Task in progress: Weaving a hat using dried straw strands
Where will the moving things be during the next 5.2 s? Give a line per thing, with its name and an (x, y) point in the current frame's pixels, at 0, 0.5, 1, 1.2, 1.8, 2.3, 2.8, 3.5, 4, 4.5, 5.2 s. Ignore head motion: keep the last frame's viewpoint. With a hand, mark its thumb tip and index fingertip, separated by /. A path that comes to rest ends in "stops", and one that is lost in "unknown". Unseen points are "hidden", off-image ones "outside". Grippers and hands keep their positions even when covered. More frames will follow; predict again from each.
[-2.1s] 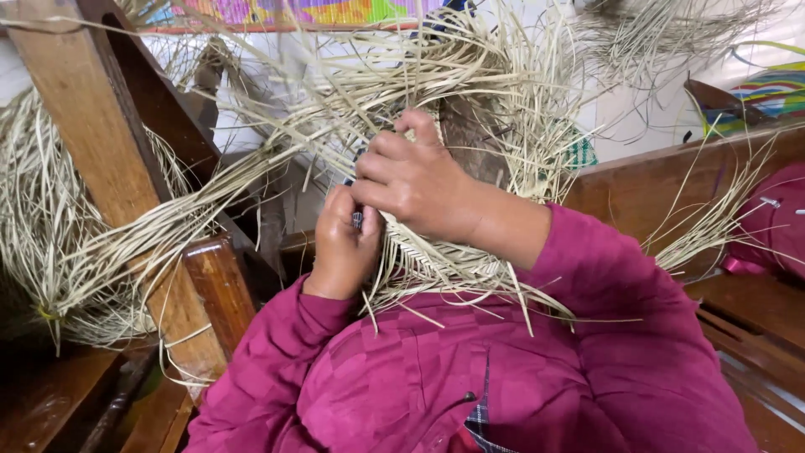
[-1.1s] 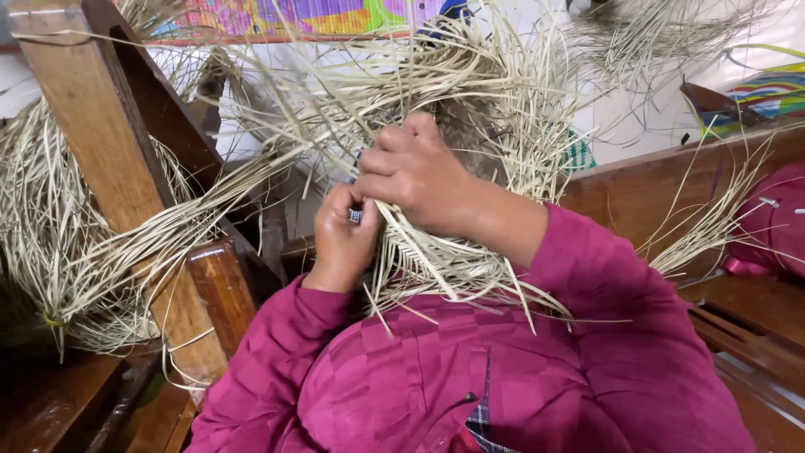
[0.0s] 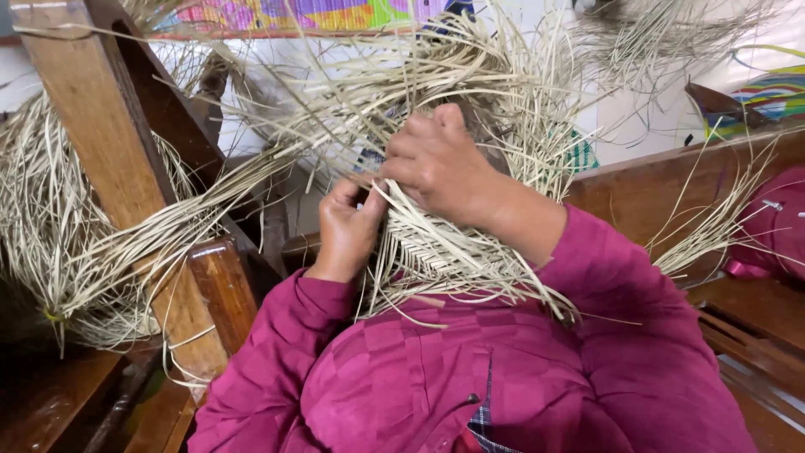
partly woven straw hat on a wooden form: (443, 174) (445, 173) (449, 174) (447, 174) (456, 171) (452, 170) (438, 174) (452, 171) (451, 170) (450, 171) (497, 179)
left hand: (382, 184)/(383, 188) (376, 178)/(381, 190) (384, 174)/(386, 178) (380, 174)/(384, 179) (385, 172)/(382, 180) (392, 161)/(390, 170) (319, 122)/(335, 145) (459, 189)/(470, 172) (436, 180)/(437, 184) (434, 175)/(431, 186) (599, 243)/(613, 222)
right hand: (381, 172)/(388, 176) (392, 186)/(395, 184) (380, 174)/(390, 166) (391, 178)/(399, 175) (407, 157)/(395, 149) (422, 168)/(428, 152) (416, 181)/(422, 169) (478, 195)/(472, 186) (595, 195)/(579, 195) (604, 184)/(596, 191) (646, 233)/(636, 240)

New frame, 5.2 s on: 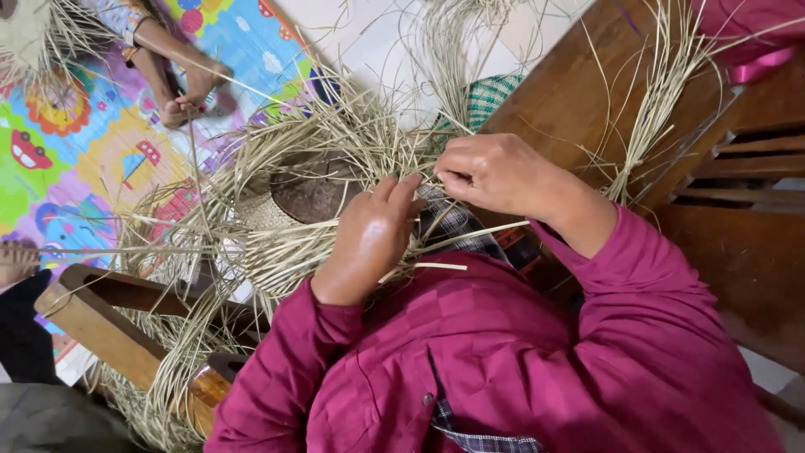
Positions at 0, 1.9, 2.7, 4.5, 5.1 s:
partly woven straw hat on a wooden form: (321, 211) (284, 247) (284, 247) (284, 247) (288, 219)
left hand: (417, 204)/(417, 181) (450, 283)/(453, 216) (324, 329)/(324, 320) (235, 308)/(239, 316) (227, 337)/(239, 342)

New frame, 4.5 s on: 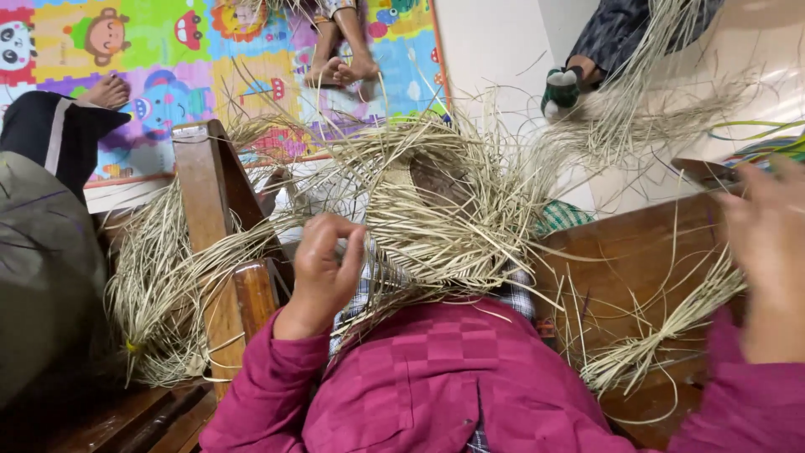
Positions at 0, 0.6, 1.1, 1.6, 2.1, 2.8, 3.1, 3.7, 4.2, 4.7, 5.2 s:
partly woven straw hat on a wooden form: (440, 208) (440, 193) (431, 195) (420, 203) (409, 203) (423, 200) (414, 206) (418, 203) stops
left hand: (362, 229)/(361, 237) (347, 245)/(348, 256) (369, 224)/(356, 213) (351, 233)/(352, 239) (303, 263)/(307, 268) (369, 223)/(369, 230) (368, 222)/(366, 228) (367, 222)/(366, 226) (369, 223)/(367, 226) (368, 214)/(366, 217) (376, 208)/(373, 211)
right hand: (718, 189)/(742, 164) (425, 208)/(414, 209) (391, 188)/(385, 197) (374, 206)/(371, 206) (368, 207)/(370, 205) (366, 213)/(372, 215) (366, 208)/(368, 210) (390, 152)/(393, 162) (385, 154)/(402, 169) (380, 194)/(373, 192) (384, 190)/(377, 189)

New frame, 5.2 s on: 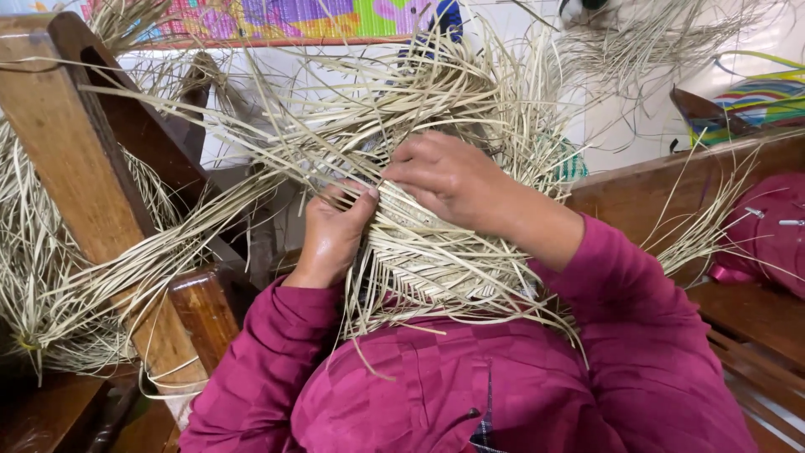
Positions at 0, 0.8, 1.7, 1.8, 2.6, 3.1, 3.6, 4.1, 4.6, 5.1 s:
left hand: (375, 189)/(369, 190) (380, 196)/(376, 195) (381, 191)/(376, 191) (383, 196)/(375, 196) (381, 189)/(376, 196) (381, 186)/(377, 198) (383, 183)/(374, 195) (372, 184)/(372, 193) (369, 201)/(368, 206) (370, 205)/(371, 204)
right hand: (399, 184)/(387, 180) (384, 192)/(381, 187) (392, 217)/(390, 205) (373, 215)/(373, 201) (406, 211)/(410, 211) (553, 253)/(547, 246) (722, 191)/(719, 186) (388, 207)/(400, 195) (395, 203)/(398, 205) (401, 208)/(400, 199)

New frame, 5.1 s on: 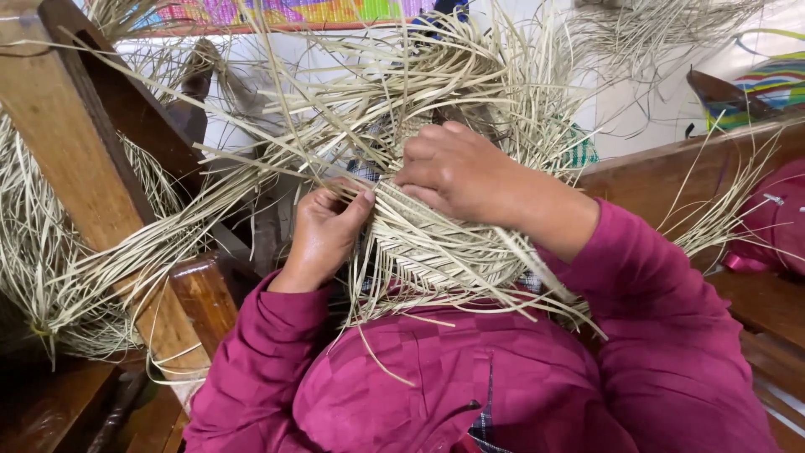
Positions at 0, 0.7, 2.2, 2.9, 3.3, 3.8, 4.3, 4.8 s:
left hand: (372, 189)/(373, 189) (370, 197)/(374, 198) (374, 186)/(378, 193) (375, 181)/(372, 189) (372, 195)/(368, 197) (354, 209)/(356, 211) (353, 207)/(363, 207) (358, 212)/(355, 212)
right hand: (403, 193)/(403, 184) (381, 188)/(367, 193) (372, 182)/(370, 174) (366, 199)/(366, 179) (383, 199)/(394, 190) (359, 214)/(361, 204) (377, 220)/(370, 211) (342, 217)/(341, 202)

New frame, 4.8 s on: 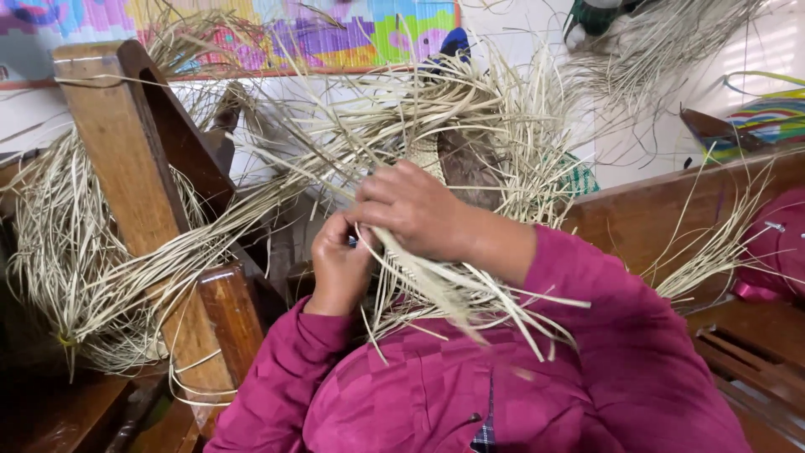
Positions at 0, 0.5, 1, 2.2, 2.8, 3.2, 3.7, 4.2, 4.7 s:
partly woven straw hat on a wooden form: (447, 199) (446, 195) (449, 194) (458, 196) (457, 185) (454, 186) stops
left hand: (370, 225)/(367, 224) (371, 212)/(373, 217) (371, 214)/(373, 219) (391, 191)/(380, 191) (399, 175)/(390, 177) (397, 169)/(392, 172) (401, 191)/(390, 190) (415, 186)/(397, 187) (401, 189)/(393, 203)
right hand: (357, 223)/(356, 211) (382, 209)/(382, 212) (364, 206)/(362, 197) (411, 230)/(413, 212) (425, 200)/(424, 185) (425, 213)/(420, 198) (458, 180)/(439, 171) (408, 185)/(408, 178) (401, 212)/(397, 221)

